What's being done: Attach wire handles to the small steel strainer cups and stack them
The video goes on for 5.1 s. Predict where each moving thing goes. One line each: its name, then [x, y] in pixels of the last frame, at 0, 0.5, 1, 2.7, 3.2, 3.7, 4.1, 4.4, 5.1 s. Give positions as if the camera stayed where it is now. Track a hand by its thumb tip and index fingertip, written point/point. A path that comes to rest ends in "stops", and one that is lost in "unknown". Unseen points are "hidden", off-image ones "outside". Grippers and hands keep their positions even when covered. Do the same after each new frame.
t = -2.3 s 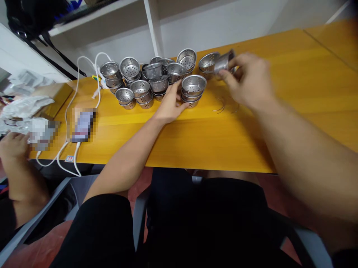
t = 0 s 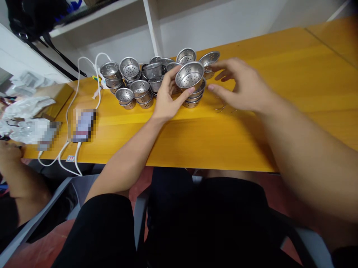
perforated steel strainer cup: [190, 77] [193, 80] [193, 80] [196, 81] stops
perforated steel strainer cup: [157, 83] [157, 83] [157, 83] [162, 83] [161, 81] [163, 74] [167, 66] [186, 74] [196, 75]
left hand: [189, 88]/[176, 59] [195, 88]/[189, 64] [195, 86]/[188, 64] [171, 87]/[166, 76] [165, 80]/[163, 75] unknown
right hand: [206, 90]/[206, 74] [198, 88]/[199, 74] [194, 93]/[198, 79] [205, 95]/[207, 92] [205, 97]/[208, 93] [206, 97]/[207, 95] [217, 77]/[213, 79] [204, 83]/[198, 66] [190, 104]/[191, 90]

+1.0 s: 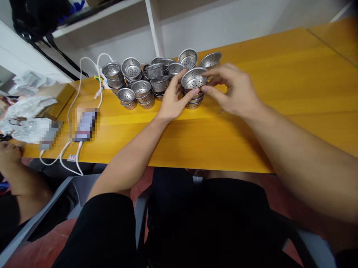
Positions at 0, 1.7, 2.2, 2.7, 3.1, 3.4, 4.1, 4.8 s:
perforated steel strainer cup: [159, 83] [163, 84] [162, 81] [165, 75] [169, 66] [188, 75] [199, 76] [196, 77]
left hand: [196, 87]/[190, 64] [173, 87]/[168, 77] [166, 80]/[164, 75] unknown
right hand: [196, 93]/[200, 79] [207, 95]/[209, 92] [206, 97]/[209, 93] [207, 98]/[209, 95] [218, 78]/[215, 79] [206, 83]/[200, 66] [192, 104]/[193, 90] [200, 89]/[196, 81]

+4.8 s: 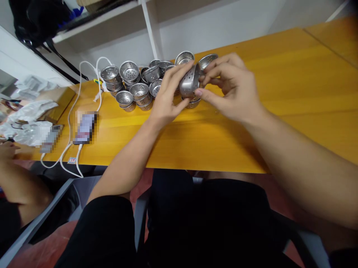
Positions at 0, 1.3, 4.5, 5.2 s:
perforated steel strainer cup: [190, 81] [171, 74] [306, 21] [315, 19]
left hand: [192, 95]/[193, 66] [176, 86]/[161, 57] [200, 103]/[203, 96] [204, 117]/[208, 110]
right hand: [196, 91]/[192, 84] [216, 101]/[222, 99] [320, 6]/[279, 8] [225, 96]/[222, 94]

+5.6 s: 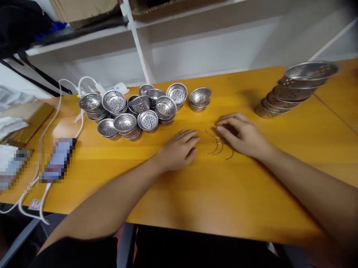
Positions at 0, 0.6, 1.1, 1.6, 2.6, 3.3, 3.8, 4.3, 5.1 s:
perforated steel strainer cup: [200, 96] [200, 96] [200, 96] [200, 96] [200, 123] [195, 124] [199, 126] [196, 126] [197, 129]
left hand: [195, 149]/[200, 139] [195, 146]/[200, 136] [194, 145]/[200, 137] [189, 130]/[193, 130] [199, 134]/[198, 111] [196, 135]/[199, 109] [198, 136]/[198, 110] [204, 140]/[199, 112] [202, 143]/[200, 113]
right hand: [216, 127]/[214, 128] [215, 126]/[215, 126] [214, 128]/[214, 125] [201, 108]/[203, 95] [197, 136]/[197, 133] [201, 138]/[201, 130] [203, 126]/[200, 119] [200, 138]/[199, 127] [204, 140]/[208, 132]

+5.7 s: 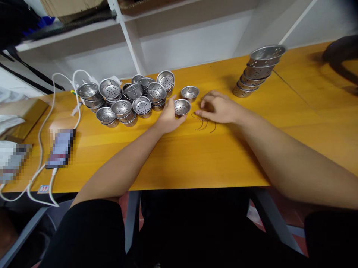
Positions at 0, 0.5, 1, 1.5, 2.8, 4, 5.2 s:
perforated steel strainer cup: [190, 94] [192, 91] [186, 100] [182, 104] [181, 105] [189, 100] hidden
perforated steel strainer cup: [157, 92] [157, 92] [157, 92] [157, 92] [157, 92] [159, 91] [187, 96]
perforated steel strainer cup: [158, 103] [158, 103] [158, 103] [158, 103] [158, 103] hidden [180, 105]
left hand: [184, 117]/[176, 95] [187, 116]/[177, 92] [190, 113]/[182, 92] [185, 116]/[184, 93] [182, 114]/[178, 98] [172, 104]/[171, 82] [193, 112]/[186, 86]
right hand: [194, 114]/[199, 108] [193, 102]/[194, 100] [184, 120]/[179, 106] [189, 117]/[187, 110] [197, 113]/[200, 110] [190, 113]/[185, 102] [187, 115]/[184, 105]

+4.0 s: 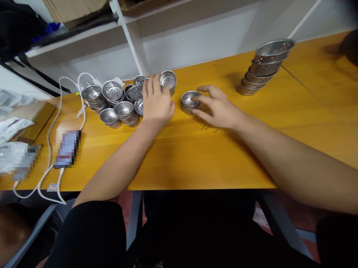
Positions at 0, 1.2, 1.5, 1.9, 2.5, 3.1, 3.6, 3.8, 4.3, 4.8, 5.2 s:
perforated steel strainer cup: [161, 91] [189, 96] [188, 99] [188, 100] [182, 95] [182, 93] [194, 91] [191, 95] [196, 90] stops
perforated steel strainer cup: hidden [182, 105] [180, 103] [181, 103] [176, 103] [176, 104] [177, 110] [179, 111] [181, 111] [181, 106] [184, 108]
curved wire handle: hidden hidden [199, 102] [198, 98] [212, 87] hidden hidden hidden hidden hidden hidden
left hand: [174, 104]/[173, 82] [195, 112]/[189, 85] [192, 113]/[189, 85] [189, 107]/[192, 88] [189, 108]/[182, 82] [184, 102]/[178, 83] [186, 108]/[180, 91] [187, 111]/[184, 96] [192, 120]/[180, 89] [187, 116]/[184, 95] [187, 116]/[188, 97]
right hand: [192, 113]/[187, 102] [189, 115]/[186, 105] [191, 117]/[194, 107] [191, 111]/[197, 108] [202, 93]/[204, 90] [202, 101]/[202, 86] [197, 102]/[193, 99] [193, 107]/[188, 103] [190, 106]/[188, 98] [184, 121]/[176, 115] [184, 122]/[182, 118]

